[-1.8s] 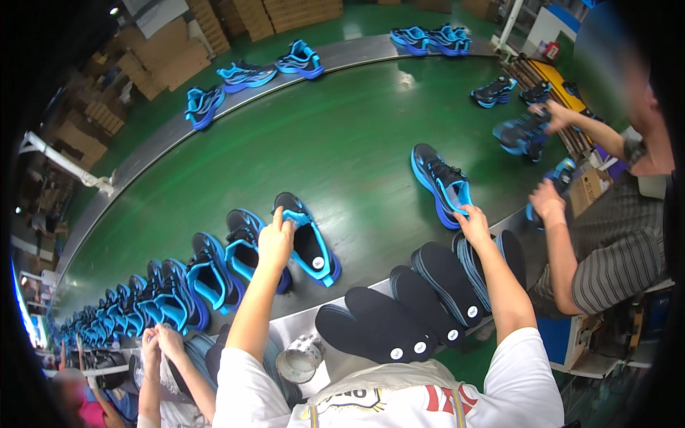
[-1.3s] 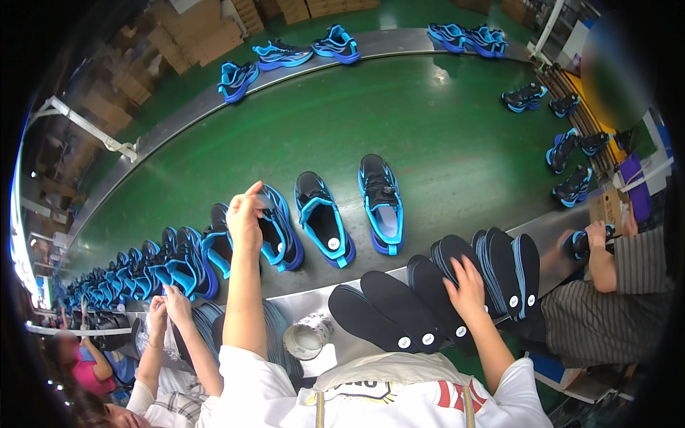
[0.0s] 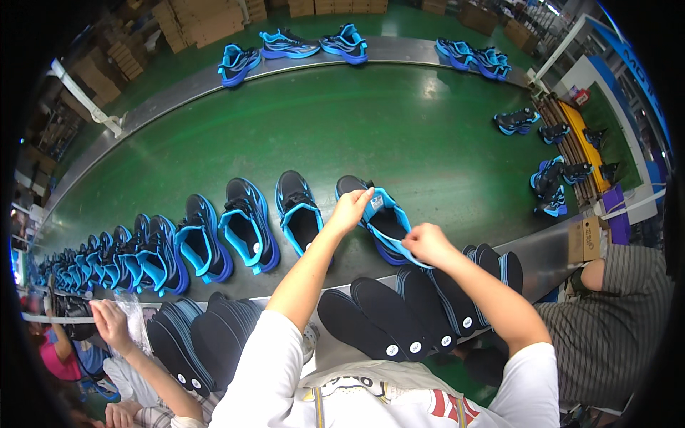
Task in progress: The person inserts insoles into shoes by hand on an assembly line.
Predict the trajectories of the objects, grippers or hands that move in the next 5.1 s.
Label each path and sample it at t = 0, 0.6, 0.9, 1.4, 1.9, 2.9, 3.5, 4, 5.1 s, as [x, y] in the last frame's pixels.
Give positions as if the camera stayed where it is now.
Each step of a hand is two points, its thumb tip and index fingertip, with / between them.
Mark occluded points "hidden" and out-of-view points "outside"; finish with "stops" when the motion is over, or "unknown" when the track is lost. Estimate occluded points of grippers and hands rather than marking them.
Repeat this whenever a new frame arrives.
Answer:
black and blue sneaker: [378, 219] [374, 218] [373, 218] [370, 219] [368, 219] [368, 221] [364, 213] [342, 206] [342, 206]
black and blue sneaker: hidden hidden hidden hidden hidden hidden hidden [549, 193] [474, 186]
black insole with blue underside: [398, 235] [388, 224] [384, 224] [380, 226] [378, 228] [382, 235] [370, 220] [342, 216] [342, 216]
left hand: [375, 189]/[371, 200] [375, 197]/[370, 195] [373, 198]/[370, 199] [368, 200]/[367, 203] [364, 200]/[365, 209] [372, 224]/[365, 203] [354, 198]/[348, 196] [308, 276]/[301, 284] [343, 332]/[343, 311]
right hand: [407, 243]/[409, 244] [401, 246]/[404, 243] [391, 237]/[392, 236] [387, 242]/[389, 238] [385, 244]/[389, 241] [402, 260]/[405, 255] [398, 256]/[399, 242] [501, 332]/[521, 330] [470, 215]/[475, 212]

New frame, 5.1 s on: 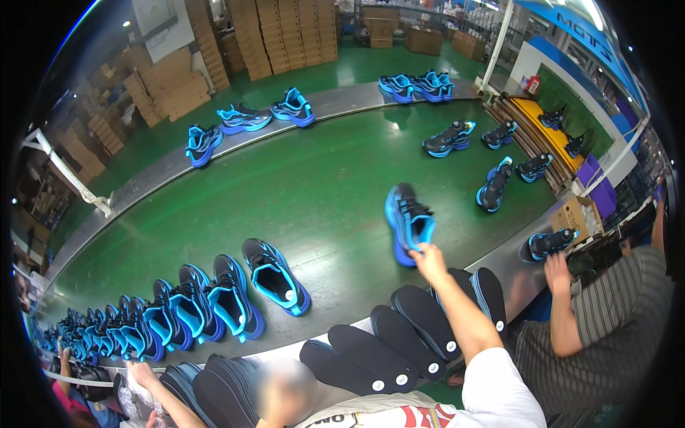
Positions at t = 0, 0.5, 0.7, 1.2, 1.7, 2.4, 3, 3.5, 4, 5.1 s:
black and blue sneaker: [409, 224] [340, 253] [340, 253] [340, 253] [340, 266] stops
black insole with blue underside: hidden hidden [407, 332] [407, 332] [417, 330] [348, 270] [346, 267] [348, 265] [350, 265] hidden
left hand: [293, 388]/[286, 370] [294, 340]/[294, 330] [333, 284]/[328, 266] [335, 234]/[324, 229] [336, 241]/[330, 251] [331, 240]/[329, 256] [331, 243]/[328, 252] [330, 245]/[328, 256] [329, 245]/[328, 257] [354, 253]/[342, 247]
right hand: [412, 254]/[418, 249] [408, 350]/[412, 334] [420, 359]/[429, 343] [420, 356]/[430, 343] [439, 356]/[441, 340] [358, 278]/[362, 277] [358, 284]/[365, 279] [349, 281]/[354, 278] [357, 280]/[359, 279] [350, 283]/[332, 278]

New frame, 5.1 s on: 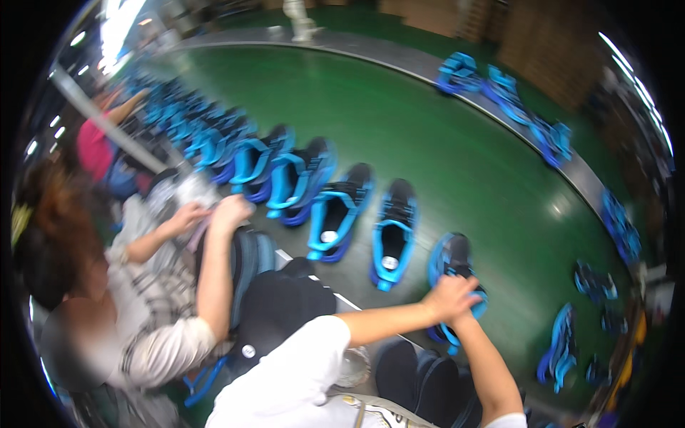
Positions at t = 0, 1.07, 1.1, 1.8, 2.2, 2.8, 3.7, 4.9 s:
black and blue sneaker: [558, 346] [558, 346] [558, 346] [558, 346] [558, 346] [558, 346] [558, 346] [489, 306]
black insole with blue underside: hidden hidden hidden [458, 295] [455, 318] [455, 304] [448, 300] [449, 303]
black insole with blue underside: hidden hidden hidden hidden hidden hidden [492, 402] [525, 380]
left hand: [477, 299]/[474, 283] [482, 301]/[482, 281] [482, 300]/[481, 281] [469, 266]/[472, 254] [454, 309]/[466, 298] [448, 279]/[459, 264] [451, 264]/[451, 261] [515, 299]/[513, 285]
right hand: [438, 306]/[431, 285] [456, 294]/[449, 279] [456, 293]/[448, 278] [433, 320]/[451, 312] [433, 357]/[440, 353] [533, 358]/[553, 354] [480, 394]/[497, 384] [522, 393]/[518, 392]

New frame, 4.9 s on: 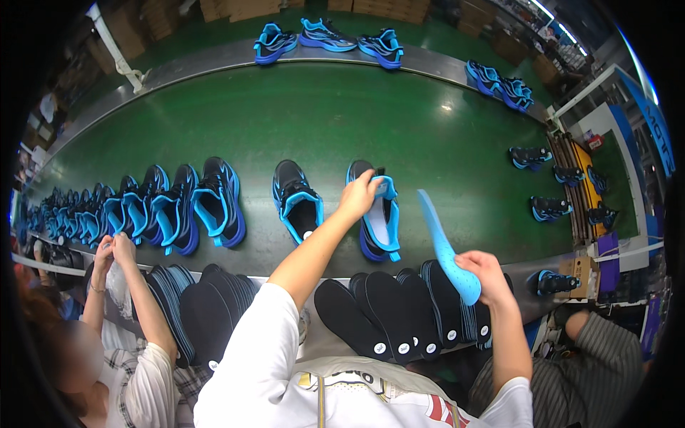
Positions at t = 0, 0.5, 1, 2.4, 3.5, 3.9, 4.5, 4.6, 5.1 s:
black and blue sneaker: [374, 209] [371, 213] [363, 220] [368, 214] [356, 221] [356, 219] [345, 215] stops
black and blue sneaker: hidden hidden hidden [493, 201] [493, 201] [459, 205] [407, 215] stops
black insole with blue underside: [447, 248] [381, 222] [371, 227] [372, 225] [368, 232] [366, 230] [359, 227] stops
left hand: [379, 183]/[371, 174] [373, 185]/[371, 193] [365, 197]/[363, 197] [368, 208]/[365, 193] [346, 213]/[345, 202] [339, 212]/[345, 204] [316, 210]/[312, 197] [323, 212]/[327, 205] [407, 218]/[405, 191]
right hand: [453, 261]/[450, 264] [383, 236]/[386, 235] [377, 247]/[379, 246] [372, 253]/[378, 247] [479, 234]/[491, 222] [451, 236]/[456, 232] [446, 332]/[457, 320] [441, 335]/[452, 323] [439, 336]/[449, 326]

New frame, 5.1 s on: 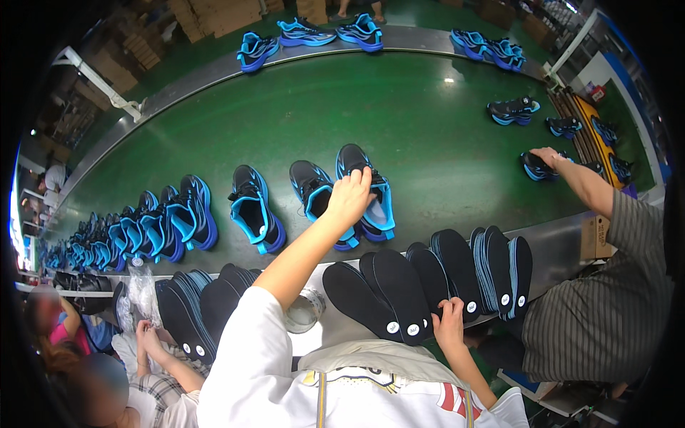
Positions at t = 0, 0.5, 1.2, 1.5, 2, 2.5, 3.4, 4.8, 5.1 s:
black and blue sneaker: [366, 193] [376, 200] [376, 199] [372, 197] [370, 197] [372, 197] [368, 197] [410, 196] [410, 196]
black insole with blue underside: [458, 272] [459, 242] [393, 199] [392, 195] hidden hidden [381, 205] [424, 206] [437, 209]
left hand: [375, 194]/[367, 167] [372, 173]/[365, 181] [380, 167]/[377, 180] [382, 166]/[378, 177] [386, 168]/[379, 174] [386, 166]/[379, 175] [374, 178]/[362, 186] [407, 188]/[390, 181] [404, 181]/[390, 179]
right hand: [433, 317]/[442, 305] [465, 285]/[472, 272] [391, 207]/[399, 208] [386, 205]/[392, 201] [386, 198]/[390, 194] [388, 227]/[406, 205] [378, 219]/[381, 219] [433, 234]/[437, 210] [454, 229]/[457, 227]

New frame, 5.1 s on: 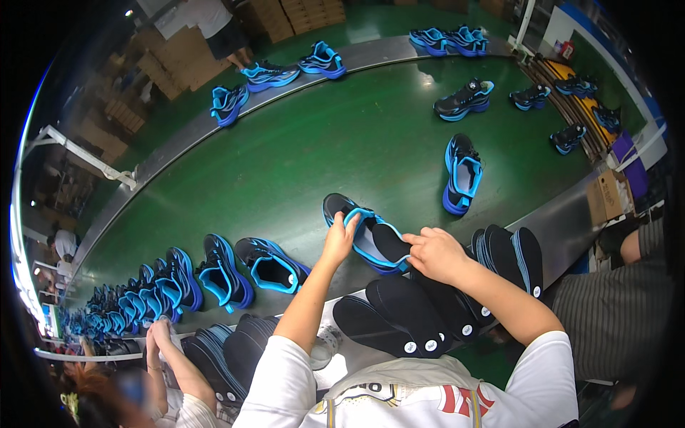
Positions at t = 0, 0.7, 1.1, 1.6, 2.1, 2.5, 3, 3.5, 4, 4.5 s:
black and blue sneaker: [365, 231] [361, 229] [361, 230] [365, 230] [358, 227] [361, 231] [353, 223] [357, 226] [345, 226] [345, 226]
black and blue sneaker: [461, 174] [461, 174] [461, 174] [461, 174] [461, 174] [461, 174] [461, 174] [434, 187] [390, 211] [387, 213]
black insole with blue underside: [390, 242] [375, 234] [377, 233] [382, 233] [376, 240] [380, 248] [360, 231] [363, 234] [350, 233] [350, 233]
left hand: [357, 217]/[346, 217] [363, 214]/[353, 213] [363, 211]/[359, 214] [363, 212]/[362, 215] [363, 217]/[356, 205] [369, 241]/[362, 226] [343, 219]/[335, 203] [335, 223]/[331, 216] [269, 222]/[273, 226] [391, 214]/[374, 194]
right hand: [410, 260]/[414, 256] [381, 255]/[389, 238] [386, 249]/[388, 247] [383, 249]/[388, 244] [381, 264]/[396, 261] [408, 280]/[406, 270] [387, 254]/[390, 234] [440, 225]/[441, 214] [495, 291]/[502, 270] [501, 291]/[513, 282]

